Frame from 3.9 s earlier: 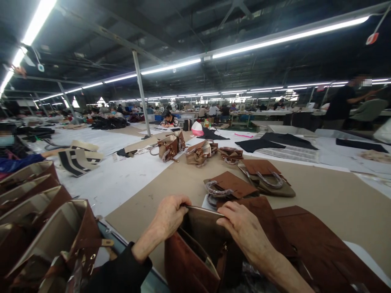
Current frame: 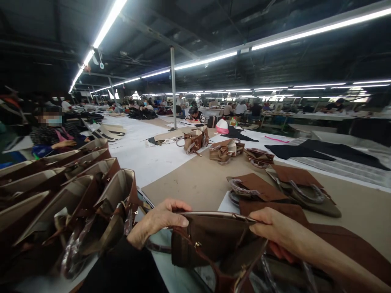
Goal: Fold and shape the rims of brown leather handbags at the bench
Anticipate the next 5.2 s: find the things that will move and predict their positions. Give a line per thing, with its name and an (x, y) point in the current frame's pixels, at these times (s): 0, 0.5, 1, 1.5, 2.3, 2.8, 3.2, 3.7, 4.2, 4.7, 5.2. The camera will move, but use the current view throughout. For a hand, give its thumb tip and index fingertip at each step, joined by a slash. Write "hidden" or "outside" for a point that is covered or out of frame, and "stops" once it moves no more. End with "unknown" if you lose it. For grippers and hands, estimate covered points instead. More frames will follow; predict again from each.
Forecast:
brown leather handbag with olive panels: (219, 251) (216, 247) (214, 246) (219, 242) (222, 245) (223, 248) (223, 249) (223, 250) (224, 253) (224, 255) (224, 252)
left hand: (188, 224)/(191, 213) (184, 218)/(189, 215) (190, 213)/(191, 216) (201, 207)/(202, 211) (221, 215)/(223, 213) (222, 216)/(224, 221) (222, 213)/(224, 218) (222, 218)/(225, 218) stops
right hand: (256, 233)/(258, 242) (249, 229)/(253, 240) (248, 227)/(252, 237) (252, 228)/(257, 240) (255, 228)/(263, 241) (254, 228)/(261, 242) (250, 225)/(253, 231) (243, 225)/(246, 228) (246, 222)/(247, 229) (245, 225)/(242, 231) (244, 216)/(245, 228)

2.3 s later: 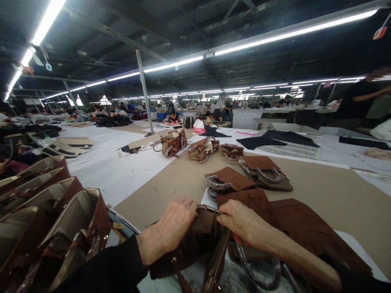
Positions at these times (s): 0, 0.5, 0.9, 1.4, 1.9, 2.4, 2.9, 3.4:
brown leather handbag with olive panels: (195, 247) (196, 250) (196, 250) (196, 252) (196, 254) (197, 257) (197, 253) (197, 253)
left hand: (195, 216)/(197, 214) (194, 217)/(197, 221) (195, 214)/(196, 219) (195, 219)/(197, 218) (195, 220)/(196, 221) (194, 223)/(195, 223) (194, 220)/(195, 221) (194, 216)/(195, 218)
right hand: (224, 220)/(230, 232) (223, 220)/(228, 233) (220, 218)/(223, 224) (215, 220)/(217, 223) (216, 217)/(217, 223) (216, 220)/(214, 226) (214, 211)/(216, 223) (216, 208)/(213, 210)

